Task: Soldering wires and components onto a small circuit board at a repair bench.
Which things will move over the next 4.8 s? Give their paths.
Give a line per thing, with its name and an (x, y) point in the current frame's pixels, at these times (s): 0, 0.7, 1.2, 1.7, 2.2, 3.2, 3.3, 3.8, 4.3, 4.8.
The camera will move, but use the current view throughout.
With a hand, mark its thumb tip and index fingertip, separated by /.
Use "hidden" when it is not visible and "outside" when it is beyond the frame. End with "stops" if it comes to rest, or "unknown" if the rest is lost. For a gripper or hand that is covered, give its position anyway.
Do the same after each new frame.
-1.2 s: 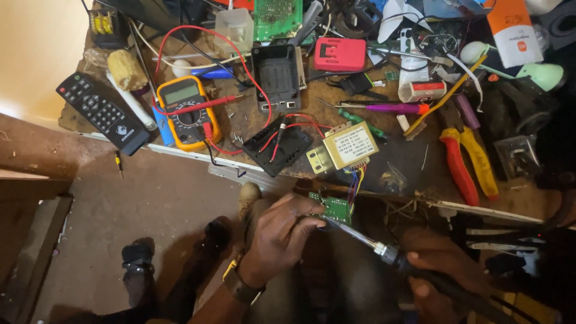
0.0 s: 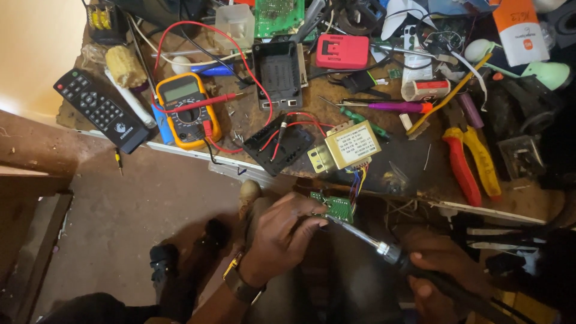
soldering iron with black handle: (410, 265) (412, 267) (412, 271) (411, 270) (409, 272) (412, 274) stops
left hand: (322, 219)/(322, 213) (325, 220)/(324, 212) (325, 221)/(324, 212) (326, 221)/(324, 213) (327, 223)/(326, 214) (330, 224)/(328, 215) stops
right hand: (424, 288)/(417, 258) (422, 284)/(417, 259) (425, 286)/(418, 263) (416, 293)/(415, 266) (424, 298)/(415, 272) (417, 304)/(417, 275) (416, 303)/(416, 275) (412, 304)/(416, 278) stops

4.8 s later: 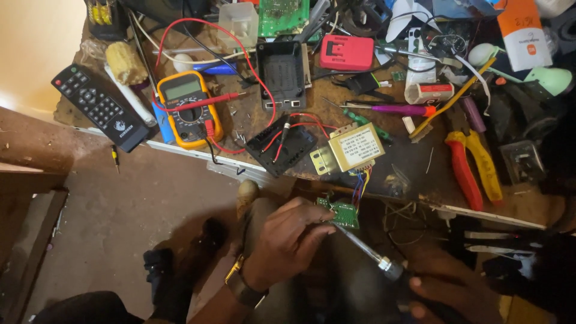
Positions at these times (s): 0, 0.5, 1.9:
soldering iron with black handle: (410, 281) (412, 280) (422, 280)
right hand: (414, 310)/(416, 284) (419, 313)/(420, 285) (431, 304)/(436, 277)

